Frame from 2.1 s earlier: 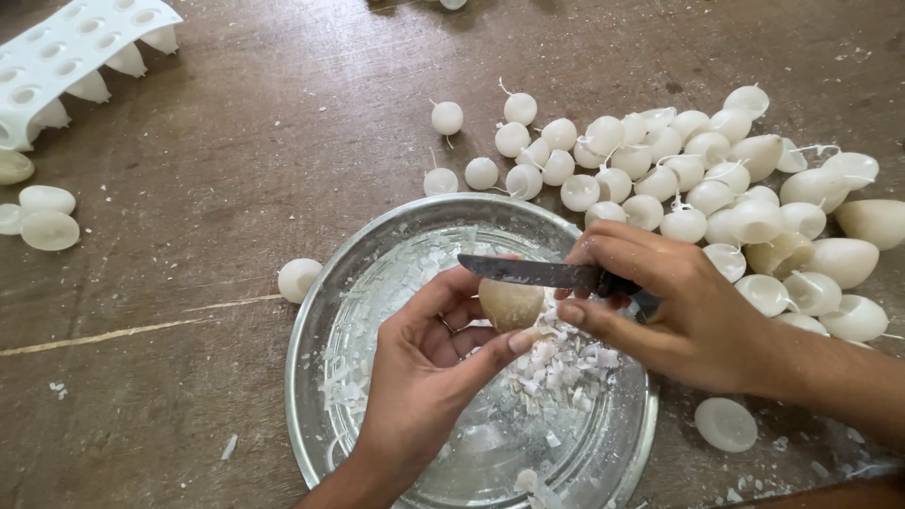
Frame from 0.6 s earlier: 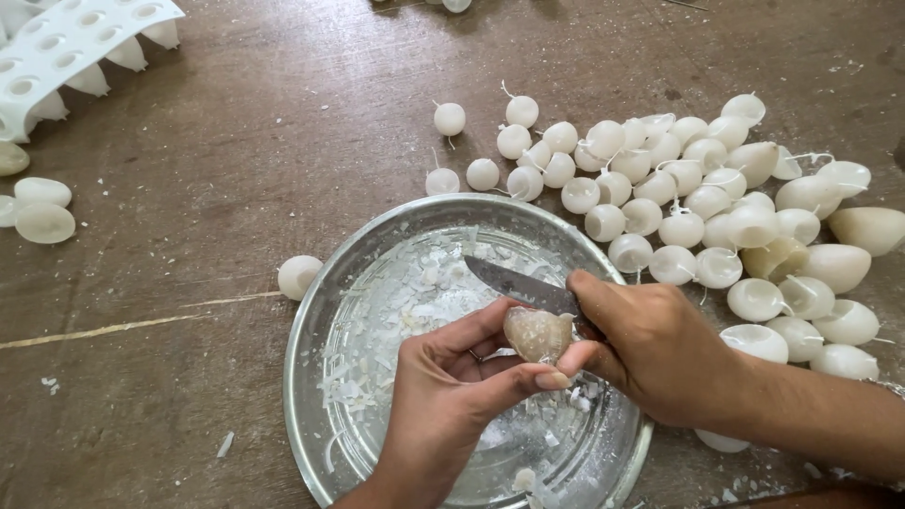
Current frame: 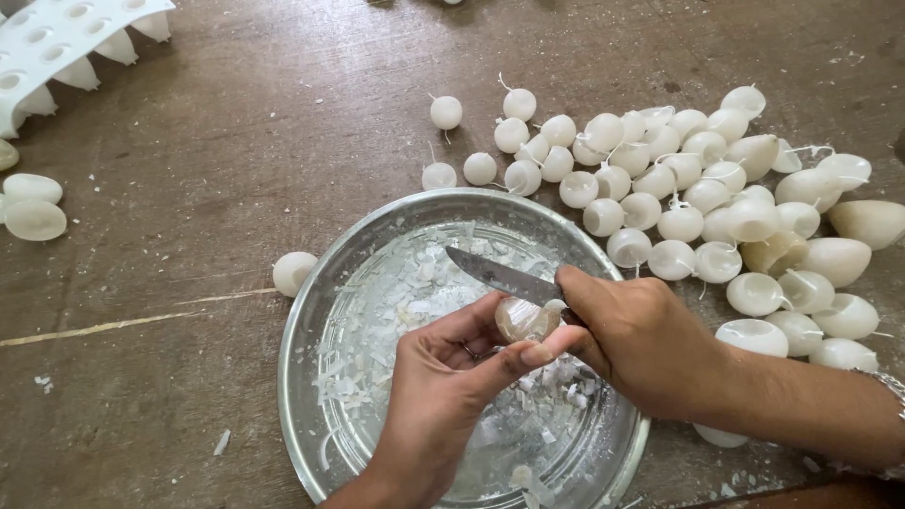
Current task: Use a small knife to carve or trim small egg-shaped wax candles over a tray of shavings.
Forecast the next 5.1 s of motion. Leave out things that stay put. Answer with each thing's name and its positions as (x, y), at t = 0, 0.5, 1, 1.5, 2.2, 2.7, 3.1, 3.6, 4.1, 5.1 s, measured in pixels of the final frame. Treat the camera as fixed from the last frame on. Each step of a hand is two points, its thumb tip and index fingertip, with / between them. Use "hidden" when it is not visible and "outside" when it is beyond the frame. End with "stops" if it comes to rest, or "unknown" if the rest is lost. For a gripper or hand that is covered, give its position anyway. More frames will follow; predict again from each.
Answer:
small knife with dark blade: (529, 287) (528, 288) (524, 288) (532, 286) (525, 303) (526, 303) (526, 293) (515, 294) (516, 305) (507, 317)
beige egg-shaped wax candle: (525, 320) (519, 320) (519, 315) (510, 309) (531, 327) (531, 321) (523, 324) (522, 318) (518, 326) (518, 303)
left hand: (542, 350)/(538, 328) (536, 347)/(526, 307) (535, 341)/(530, 324) (532, 341)/(519, 289) (546, 364)/(524, 297) (548, 352)/(525, 285) (543, 344)/(521, 305) (540, 336)/(524, 302) (532, 337)/(515, 309) (533, 334)/(511, 308)
right hand: (554, 336)/(573, 301) (545, 340)/(564, 304) (543, 333)/(569, 304) (572, 311)/(567, 303) (541, 373)/(581, 305) (538, 359)/(597, 303) (541, 353)/(586, 300) (533, 349)/(578, 306) (530, 352)/(575, 318) (527, 350)/(563, 317)

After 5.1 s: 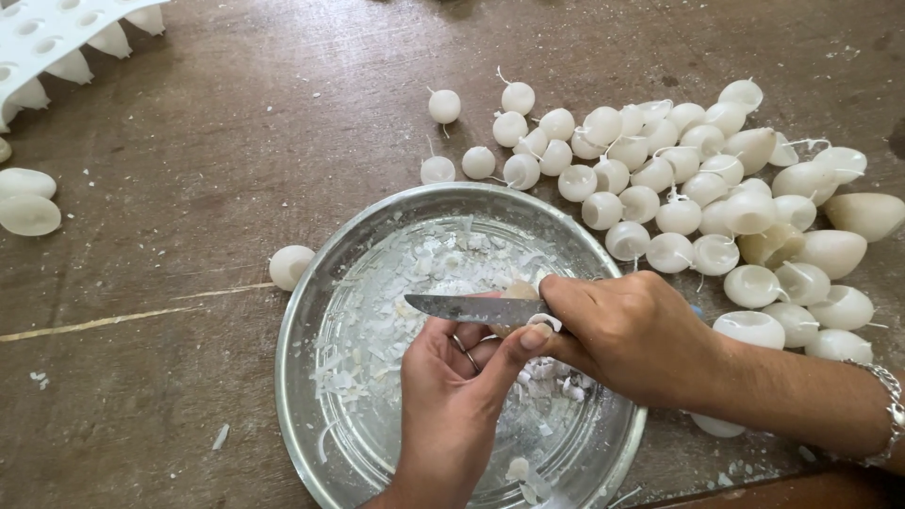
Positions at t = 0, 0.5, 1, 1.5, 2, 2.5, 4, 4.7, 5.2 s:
small knife with dark blade: (506, 311) (509, 314) (515, 308) (519, 305) (533, 277) (541, 259) (544, 301) (539, 301) (538, 313)
beige egg-shaped wax candle: (518, 297) (518, 295) (506, 302) (491, 317) (487, 306) (508, 313) (528, 332) (539, 335) (538, 337)
left hand: (532, 328)/(510, 302) (531, 332)/(503, 295) (545, 331)/(493, 279) (541, 331)/(506, 287) (533, 318)/(500, 290) (539, 346)/(520, 281) (541, 361)/(544, 270) (543, 357)/(551, 315) (534, 351)/(547, 344)
right hand: (526, 345)/(563, 311) (533, 341)/(558, 309) (543, 344)/(561, 346) (561, 352)/(566, 335) (574, 305)/(577, 326) (579, 284)/(561, 276) (572, 370)/(570, 294) (569, 382)/(546, 288) (567, 383)/(551, 307)

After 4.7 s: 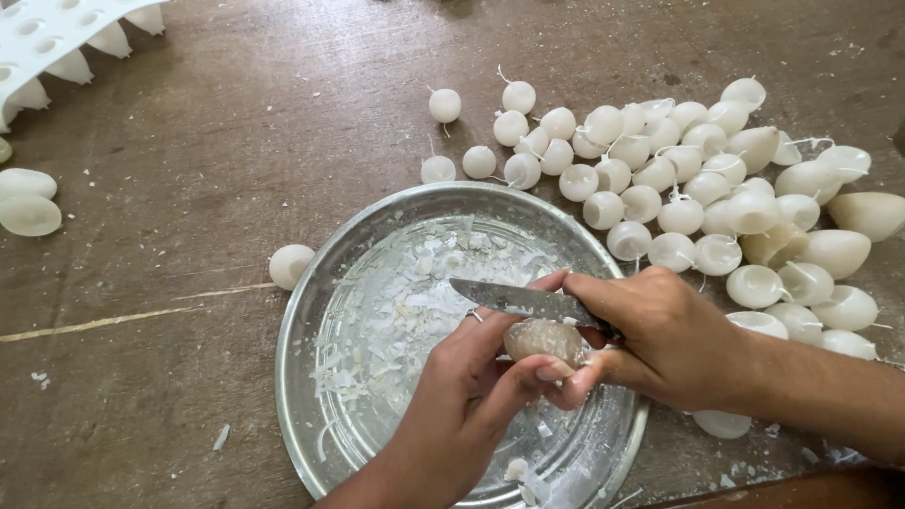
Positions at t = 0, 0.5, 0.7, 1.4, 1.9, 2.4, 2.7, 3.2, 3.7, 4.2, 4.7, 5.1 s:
small knife with dark blade: (543, 304) (542, 317) (539, 318) (543, 286) (538, 320) (541, 328) (544, 331) (541, 312) (553, 299) (520, 302) (514, 321) (520, 301)
beige egg-shaped wax candle: (543, 339) (542, 341) (538, 341) (538, 334) (537, 343) (535, 345) (539, 313) (526, 329) (526, 330) (536, 339) (530, 341) (539, 338)
left hand: (547, 362)/(555, 318) (538, 355)/(551, 348) (541, 351)/(556, 311) (542, 361)/(548, 317) (546, 359)/(556, 321) (543, 354)/(561, 335) (543, 355)/(564, 341) (543, 341)/(549, 285) (539, 350)/(532, 284) (552, 359)/(555, 361) (543, 356)/(551, 316) (552, 363)/(552, 361)
right hand: (574, 387)/(550, 291) (572, 388)/(555, 311) (565, 382)/(565, 322) (564, 374)/(569, 280) (560, 373)/(567, 306) (563, 366)/(573, 317) (559, 372)/(572, 321) (554, 356)/(564, 301) (561, 385)/(533, 244) (554, 387)/(516, 265) (549, 353)/(515, 273) (546, 396)/(514, 265)

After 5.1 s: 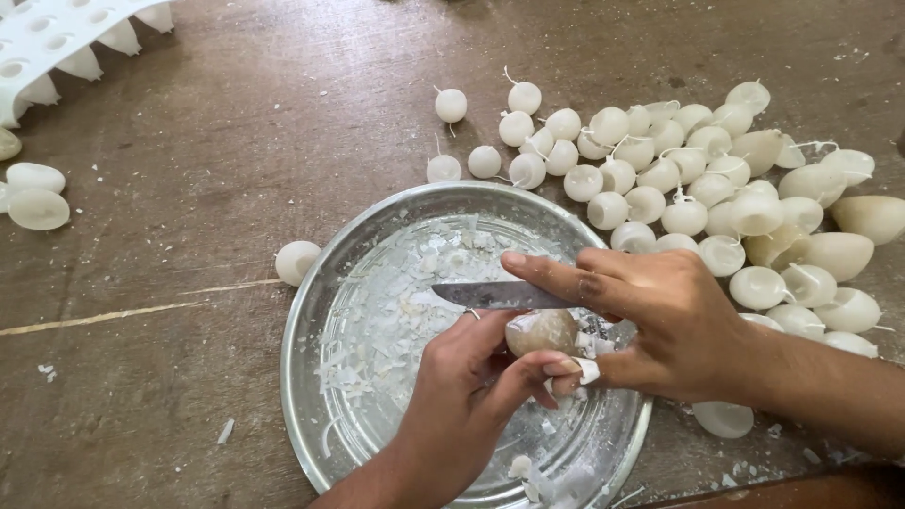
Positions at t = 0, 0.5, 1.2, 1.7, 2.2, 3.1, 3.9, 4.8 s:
small knife with dark blade: (523, 296) (515, 340) (518, 327) (526, 343) (523, 292) (520, 318) (513, 311) (599, 245)
beige egg-shaped wax candle: (542, 332) (538, 352) (539, 349) (540, 354) (548, 337) (537, 341) (531, 331) (423, 230)
left hand: (554, 357)/(554, 355) (546, 354)/(552, 297) (555, 362)/(561, 374) (546, 357)/(552, 315) (559, 364)/(546, 314) (551, 351)/(558, 357) (548, 345)/(552, 348) (452, 253)/(429, 204)
right hand: (547, 389)/(517, 259) (550, 357)/(511, 302) (551, 390)/(511, 296) (554, 385)/(519, 298) (552, 409)/(518, 256) (554, 373)/(513, 290) (542, 362)/(503, 275) (570, 276)/(540, 193)

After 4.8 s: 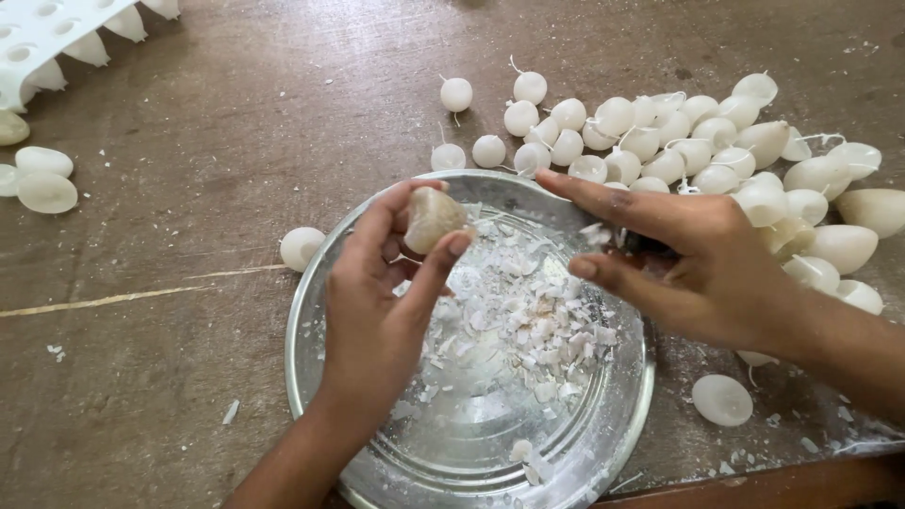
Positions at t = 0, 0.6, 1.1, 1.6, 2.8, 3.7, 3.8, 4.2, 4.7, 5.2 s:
small knife with dark blade: (611, 238) (564, 222) (556, 272) (543, 298) (547, 288) (552, 283) (551, 288) (552, 298) (559, 276) (554, 263)
beige egg-shaped wax candle: (434, 221) (490, 286) (556, 312) (558, 327) (549, 318) (550, 313) (551, 314) (554, 288) (550, 306) (560, 310)
left hand: (463, 244)/(440, 195) (473, 252)/(503, 248) (540, 326)/(555, 302) (533, 333)/(549, 317) (538, 330)/(545, 316) (546, 329)/(550, 281) (544, 329)/(544, 274) (537, 321)/(537, 275) (540, 325)/(548, 274) (547, 337)/(551, 283)
right hand: (581, 268)/(552, 185) (577, 277)/(555, 215) (578, 374)/(589, 265) (569, 379)/(613, 309) (565, 365)/(584, 296) (570, 362)/(594, 285) (568, 362)/(589, 286) (563, 351)/(579, 290) (571, 348)/(597, 274) (584, 364)/(595, 277)

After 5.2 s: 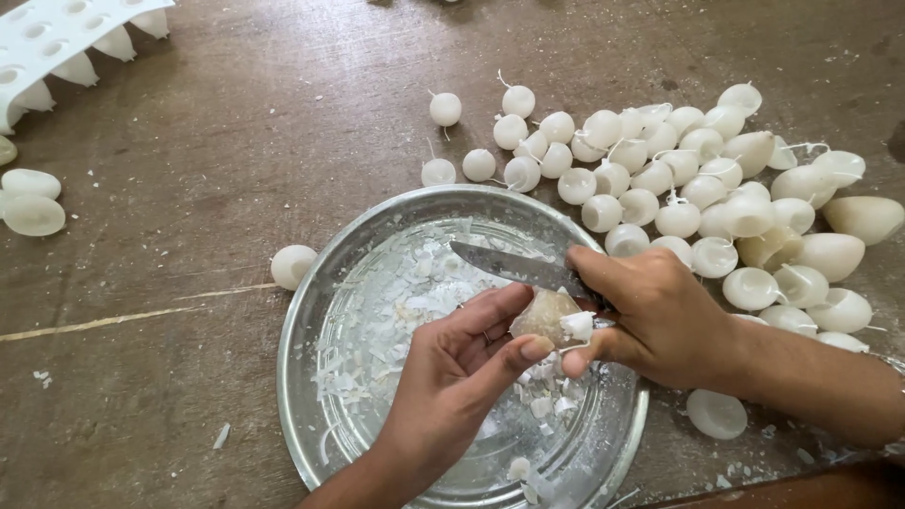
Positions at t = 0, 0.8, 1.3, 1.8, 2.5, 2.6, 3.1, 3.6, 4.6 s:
small knife with dark blade: (539, 273) (532, 305) (547, 285) (542, 293) (548, 278) (544, 290) (527, 314) (530, 346) (560, 290)
beige egg-shaped wax candle: (546, 320) (533, 293) (551, 324) (544, 327) (535, 309) (543, 318) (530, 299) (539, 315) (511, 304)
left hand: (533, 346)/(537, 293) (525, 337)/(536, 310) (542, 354)/(545, 310) (540, 353)/(543, 314) (530, 343)/(531, 270) (536, 352)/(541, 277) (531, 348)/(520, 266) (529, 363)/(534, 285) (523, 343)/(511, 270)
right hand: (569, 372)/(579, 286) (549, 358)/(569, 312) (567, 372)/(588, 279) (575, 366)/(571, 296) (559, 346)/(584, 283) (564, 356)/(591, 289) (549, 356)/(573, 313) (555, 349)/(592, 318) (573, 321)/(595, 288)

